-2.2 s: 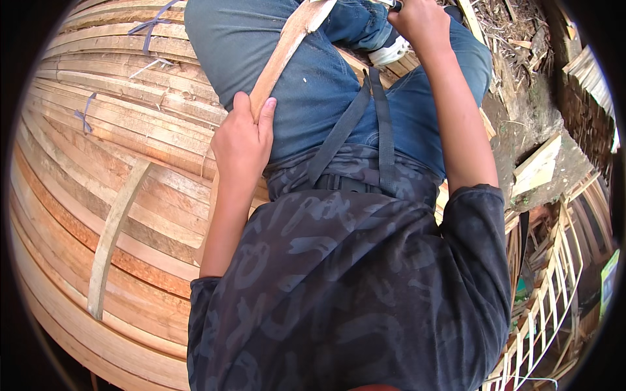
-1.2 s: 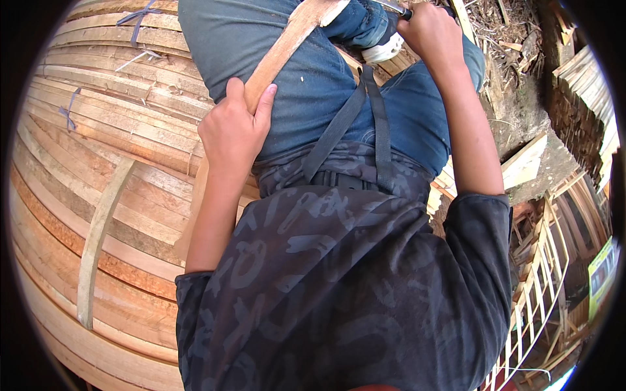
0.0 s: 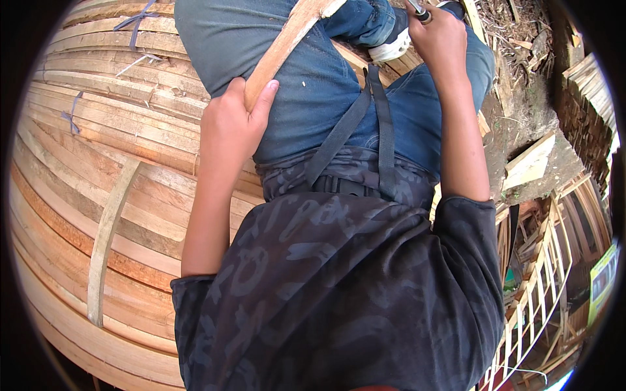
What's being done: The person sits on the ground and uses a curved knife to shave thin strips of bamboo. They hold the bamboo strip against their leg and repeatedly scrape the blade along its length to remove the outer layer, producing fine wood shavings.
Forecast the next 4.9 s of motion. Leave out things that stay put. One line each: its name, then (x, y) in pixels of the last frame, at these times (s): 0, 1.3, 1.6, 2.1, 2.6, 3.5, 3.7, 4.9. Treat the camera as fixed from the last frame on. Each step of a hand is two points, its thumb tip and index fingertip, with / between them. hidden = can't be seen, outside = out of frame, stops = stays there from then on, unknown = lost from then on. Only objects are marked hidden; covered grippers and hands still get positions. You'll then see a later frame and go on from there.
long wooden strip: (260, 78) (257, 73) (259, 71) (260, 68) (261, 66) (252, 86) (252, 88) (256, 74)
curved knife with dark handle: (417, 8) (401, 11) (447, 19) (503, 38) (477, 27) (401, 10) (378, 7) (374, 14)
left hand: (277, 82)/(247, 106) (273, 76)/(240, 103) (275, 74)/(245, 102) (273, 73)/(243, 101) (275, 70)/(243, 99) (268, 99)/(252, 111) (266, 105)/(253, 113) (270, 77)/(249, 113)
right hand: (405, 5)/(420, 12) (391, 9)/(409, 25) (437, 3)/(444, 5) (493, 35)/(501, 46) outside (391, 10)/(401, 27) (389, 21)/(397, 24) (352, 17)/(363, 33)

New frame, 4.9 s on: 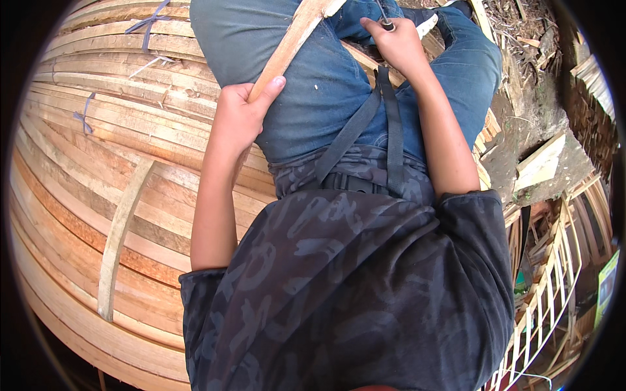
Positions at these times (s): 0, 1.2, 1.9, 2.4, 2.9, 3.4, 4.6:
long wooden strip: (269, 75) (273, 70) (254, 78) (259, 77) (266, 68) (268, 69) (278, 70)
curved knife with dark handle: (382, 15) hidden (355, 15) outside outside outside outside
left hand: (283, 79)/(263, 113) (282, 68)/(262, 112) (257, 78)/(254, 120) (274, 81)/(265, 116) (279, 71)/(273, 106) (282, 72)/(272, 108) (283, 82)/(268, 105)
right hand: (361, 19)/(373, 34) outside (353, 23)/(364, 31) (360, 9)/(367, 8) outside (338, 8)/(348, 18) (373, 6)/(384, 6)

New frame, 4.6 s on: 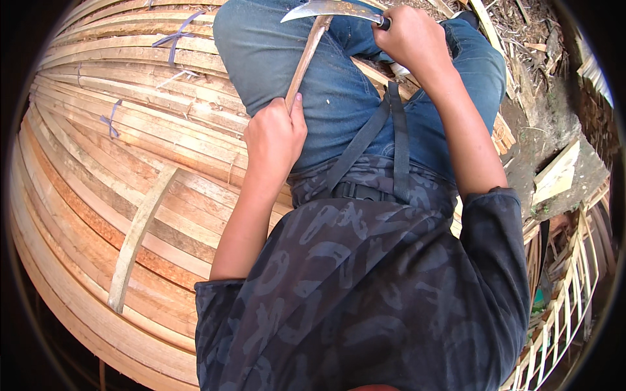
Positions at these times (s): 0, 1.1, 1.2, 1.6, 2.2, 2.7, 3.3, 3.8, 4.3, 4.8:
long wooden strip: (294, 86) (302, 90) (304, 87) (302, 87) (301, 86) (305, 85) (303, 81) (308, 84) (304, 83) (303, 81)
curved knife with dark handle: (364, 14) (483, 9) (459, 22) (394, 28) (421, 24) (431, 22) (401, 31) (406, 23) (411, 15) (391, 23)
left hand: (299, 96)/(286, 118) (313, 95)/(287, 120) (315, 93)/(288, 119) (314, 90)/(289, 117) (311, 89)/(288, 119) (317, 87)/(292, 117) (315, 84)/(291, 118) (318, 89)/(294, 118) (315, 85)/(292, 115) (312, 85)/(288, 116)
right hand: (377, 23)/(388, 22) (481, 16)/(490, 21) (455, 28)/(465, 32) (420, 42)/(428, 45) (421, 32)/(429, 34) (440, 30)/(448, 33) (421, 43)/(430, 46) (441, 5)/(446, 7) (416, 26)/(425, 26) outside

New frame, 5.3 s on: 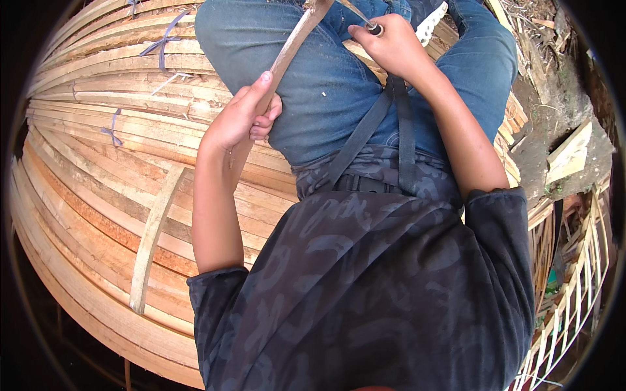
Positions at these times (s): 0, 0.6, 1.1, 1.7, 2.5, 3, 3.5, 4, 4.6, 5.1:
long wooden strip: (271, 80) (282, 93) (288, 87) (287, 85) (273, 82) (279, 80) (282, 76) (277, 92) stops
curved knife with dark handle: (362, 17) (331, 17) outside (378, 3) outside outside outside outside outside outside
left hand: (268, 67)/(268, 116) (278, 95)/(277, 135) (293, 79)/(293, 117) (286, 83)/(290, 120) (272, 79)/(284, 114) (280, 81)/(290, 116) (288, 79)/(295, 113) (283, 97)/(290, 123) stops
right hand: (349, 30)/(364, 40) (363, 30)/(378, 32) (370, 3)/(378, 2) (377, 17)/(388, 20) outside outside outside (350, 0)/(363, 2) outside outside

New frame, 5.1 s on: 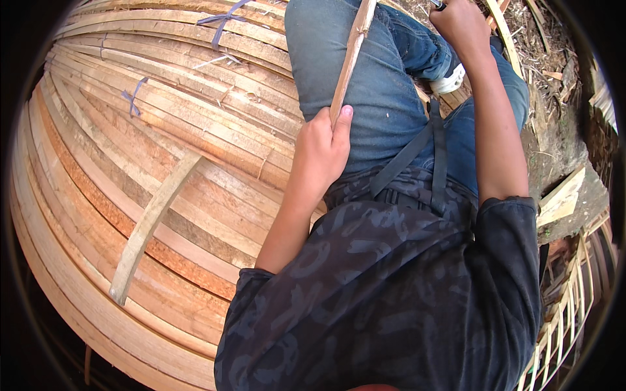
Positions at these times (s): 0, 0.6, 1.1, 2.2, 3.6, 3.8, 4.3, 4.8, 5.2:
long wooden strip: (338, 99) (343, 105) (346, 95) (344, 110) (337, 96) (342, 93) (337, 88) (344, 88) (341, 99)
curved knife with dark handle: (435, 3) outside hidden (479, 29) (441, 36) (479, 18) (433, 40) (493, 28) (446, 57)
left hand: (348, 105)/(338, 130) (351, 113)/(340, 136) (353, 107)/(341, 130) (349, 120)/(337, 147) (340, 104)/(313, 140) (341, 99)/(315, 138) (333, 94)/(319, 134) (342, 96)/(316, 136) (352, 103)/(323, 140)
right hand: (447, 11)/(454, 15) (479, 8)/(485, 11) outside (482, 48)/(491, 52) (449, 58)/(460, 58) (484, 40)/(492, 47) (436, 59)/(453, 66) (499, 52)/(505, 59) (450, 78)/(460, 79)

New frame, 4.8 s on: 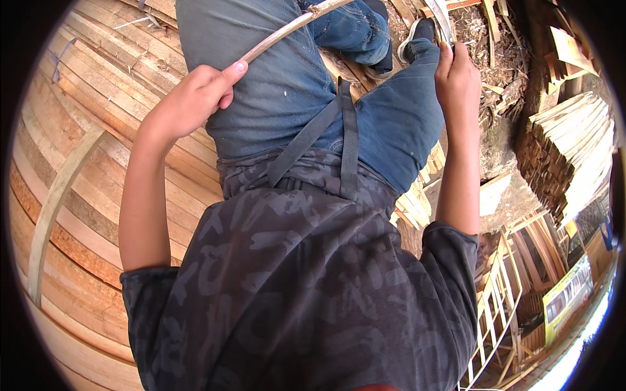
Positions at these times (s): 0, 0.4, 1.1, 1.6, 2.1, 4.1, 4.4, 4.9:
long wooden strip: (251, 55) (246, 68) (246, 64) (247, 51) (250, 46) (240, 53) (249, 44) (248, 44)
curved knife with dark handle: (442, 22) (377, 35) (489, 50) (378, 18) hidden (415, 36) hidden hidden
left hand: (246, 63)/(212, 107) (257, 72)/(219, 114) (258, 67)/(220, 109) (241, 55)/(219, 104) (244, 50)/(223, 101) (236, 46)/(217, 102) (237, 40)/(221, 98) (239, 40)/(224, 96)
right hand: (442, 43)/(446, 53) (376, 56)/(389, 60) (482, 63)/(480, 69) (378, 27)/(387, 26) (408, 18)/(417, 24) (416, 27)/(426, 29) (436, 30)/(441, 31) (403, 22)/(411, 30)

